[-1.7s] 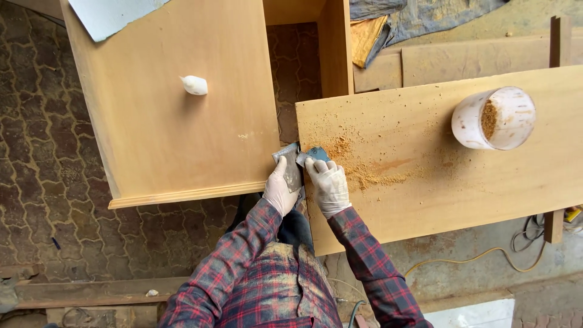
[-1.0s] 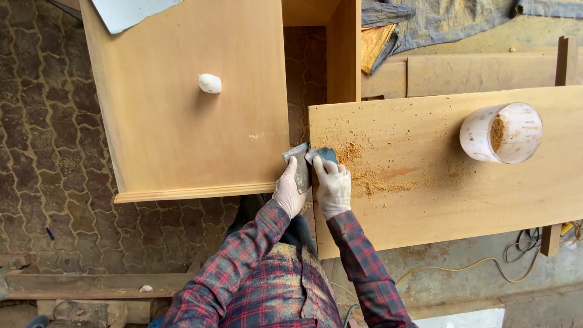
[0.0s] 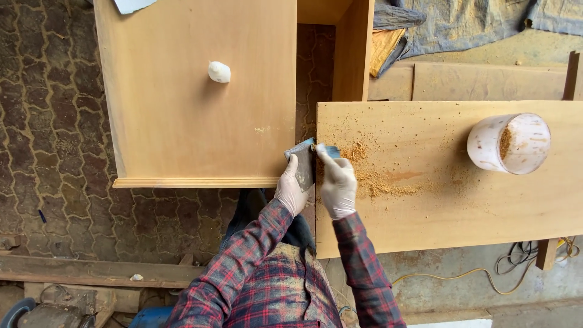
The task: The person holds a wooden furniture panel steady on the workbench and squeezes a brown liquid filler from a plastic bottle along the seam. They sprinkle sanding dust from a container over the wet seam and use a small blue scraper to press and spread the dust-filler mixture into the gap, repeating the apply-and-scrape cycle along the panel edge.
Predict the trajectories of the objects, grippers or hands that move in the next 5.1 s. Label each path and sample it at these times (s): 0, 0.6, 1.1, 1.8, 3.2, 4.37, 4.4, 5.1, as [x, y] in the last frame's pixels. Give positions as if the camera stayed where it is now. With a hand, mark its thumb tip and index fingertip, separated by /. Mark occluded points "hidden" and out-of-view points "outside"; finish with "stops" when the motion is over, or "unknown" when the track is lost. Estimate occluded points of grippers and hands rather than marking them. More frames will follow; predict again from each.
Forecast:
small blue scraper: [328, 153] [320, 156] [364, 170] [318, 121] [323, 156] [328, 158] [327, 161] [324, 184]
wide grey metal scraper: [303, 161] [300, 162] [314, 167] [298, 161] stops
left hand: [291, 154]/[309, 149] [291, 156]/[308, 151] [318, 168]/[323, 169] [290, 158]/[298, 155] [291, 157]/[307, 151] [292, 157]/[307, 151] [292, 157]/[307, 152] [291, 159]/[305, 156]
right hand: [327, 167]/[321, 151] [314, 170]/[313, 151] [359, 186]/[360, 172] [329, 137]/[311, 122] [329, 169]/[318, 156] [329, 175]/[320, 156] [332, 178]/[320, 160] [326, 202]/[315, 185]

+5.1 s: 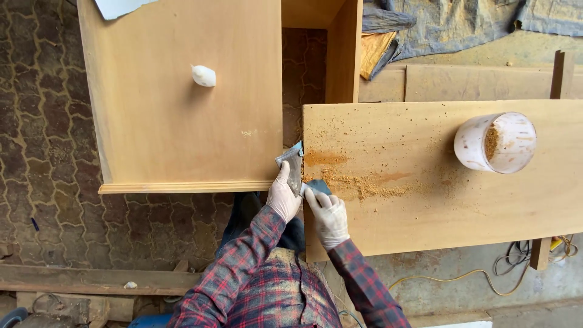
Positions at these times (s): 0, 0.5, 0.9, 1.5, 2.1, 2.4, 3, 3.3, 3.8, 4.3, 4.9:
small blue scraper: [316, 188] [318, 168] [321, 168] [340, 167] [346, 146] [366, 154] [363, 150] [341, 188] [352, 145] [328, 180] [332, 158]
left hand: [283, 163]/[297, 159] [283, 162]/[298, 156] [284, 160]/[299, 155] [286, 161]/[301, 154] [288, 161]/[300, 155] [287, 161]/[300, 156] [288, 161]/[300, 155] [287, 160]/[300, 157] [288, 160]/[299, 156] [288, 160]/[300, 158] [282, 166]/[290, 169]
right hand: [318, 206]/[307, 189] [322, 184]/[311, 167] [326, 184]/[313, 168] [348, 177]/[332, 167] [351, 159]/[339, 146] [368, 169]/[355, 154] [358, 167]/[351, 148] [344, 203]/[336, 188] [352, 161]/[343, 149] [332, 196]/[323, 179] [342, 174]/[329, 163]

